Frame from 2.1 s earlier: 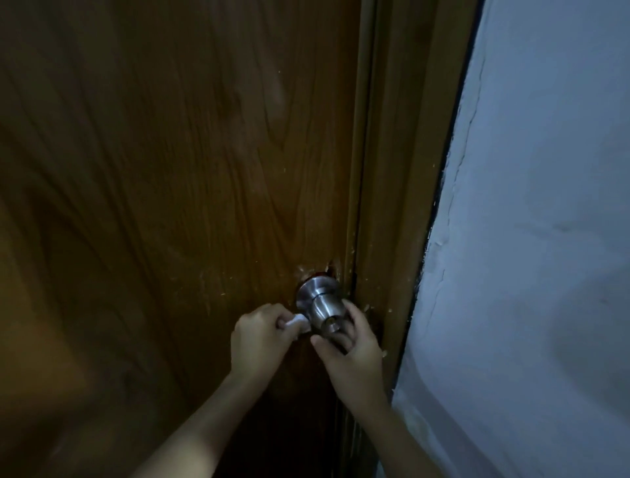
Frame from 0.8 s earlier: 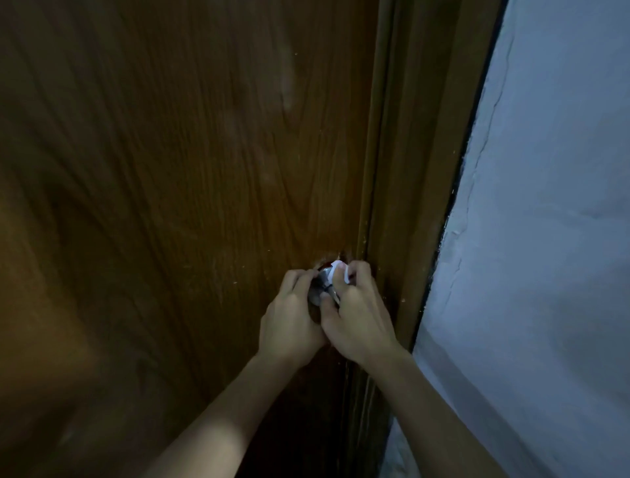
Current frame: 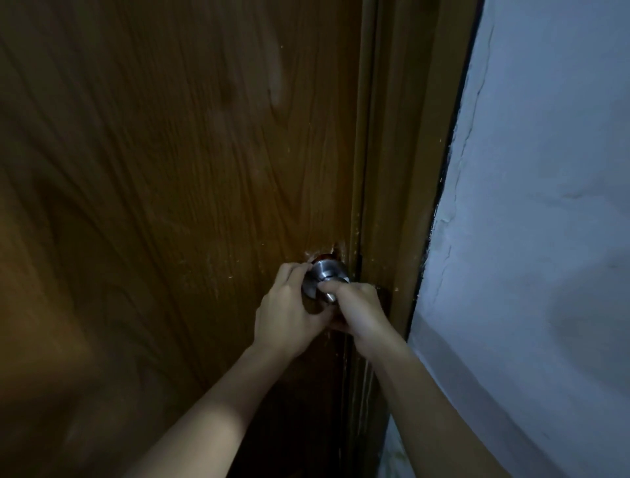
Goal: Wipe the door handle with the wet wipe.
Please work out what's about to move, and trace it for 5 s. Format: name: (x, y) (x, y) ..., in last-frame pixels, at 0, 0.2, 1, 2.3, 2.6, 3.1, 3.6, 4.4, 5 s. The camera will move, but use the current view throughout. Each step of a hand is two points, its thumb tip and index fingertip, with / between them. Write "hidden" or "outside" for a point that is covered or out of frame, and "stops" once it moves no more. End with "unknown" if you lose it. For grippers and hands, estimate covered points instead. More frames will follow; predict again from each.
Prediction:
white wet wipe: hidden hidden (321, 274) (345, 267) (332, 275) (309, 289) (310, 281) (362, 275) (339, 300)
left hand: (335, 301)/(313, 259) (338, 304)/(313, 259) (331, 298)/(313, 259) (329, 306)/(313, 257) (330, 322)/(312, 260) (304, 294)/(314, 303) (312, 279)/(308, 294) (350, 268)/(359, 257) (326, 282)/(332, 283)
right hand: (319, 285)/(320, 279) (322, 287)/(316, 283) (321, 285)/(322, 261) (339, 270)/(344, 267) unknown

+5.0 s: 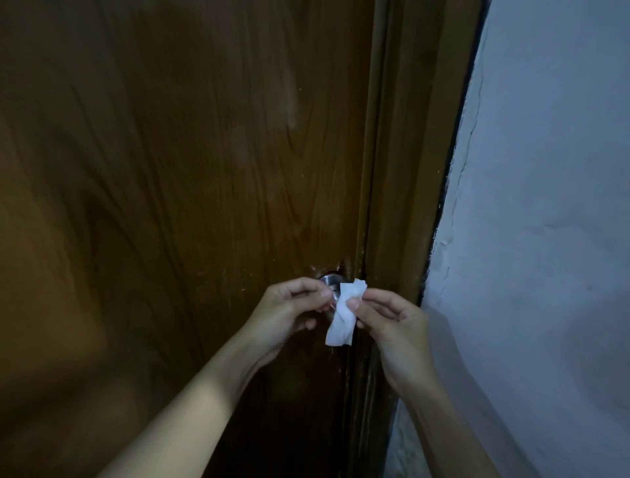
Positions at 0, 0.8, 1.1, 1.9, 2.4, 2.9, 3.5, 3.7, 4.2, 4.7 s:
white wet wipe: (345, 313) (325, 321) (335, 296) (339, 321) (335, 335) (339, 318) (332, 262) (336, 304) (340, 314) (339, 319)
left hand: (332, 296)/(338, 297) (287, 297)/(303, 294) (321, 294)/(313, 274) (330, 326)/(324, 305) (314, 309)/(318, 312) (312, 285)/(318, 285) (303, 241)/(307, 233) (309, 287)/(315, 272) (318, 311)/(322, 319) (317, 312)/(322, 322)
right hand: (349, 304)/(353, 290) (359, 309)/(359, 308) (362, 284)/(351, 278) (363, 322)/(358, 306) (360, 318)/(356, 305) (358, 291)/(354, 276) (376, 269)/(368, 254) (360, 301)/(357, 291) (362, 329)/(354, 316) (355, 342)/(348, 324)

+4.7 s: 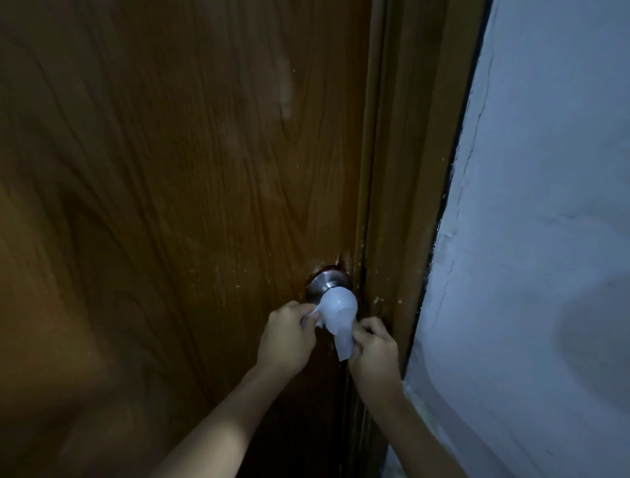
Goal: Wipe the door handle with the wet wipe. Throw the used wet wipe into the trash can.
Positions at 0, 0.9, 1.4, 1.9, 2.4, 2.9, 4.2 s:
white wet wipe: (339, 315) (328, 322) (322, 309) (333, 359) (326, 365) outside outside
left hand: (316, 309)/(321, 319) (318, 308)/(334, 311) (314, 286)/(316, 271) (330, 361)/(344, 351) (291, 358)/(295, 331) outside outside
right hand: (356, 339)/(349, 320) (356, 310)/(358, 287) (330, 340)/(343, 320) (326, 370)/(327, 350) (377, 375)/(371, 354) outside outside

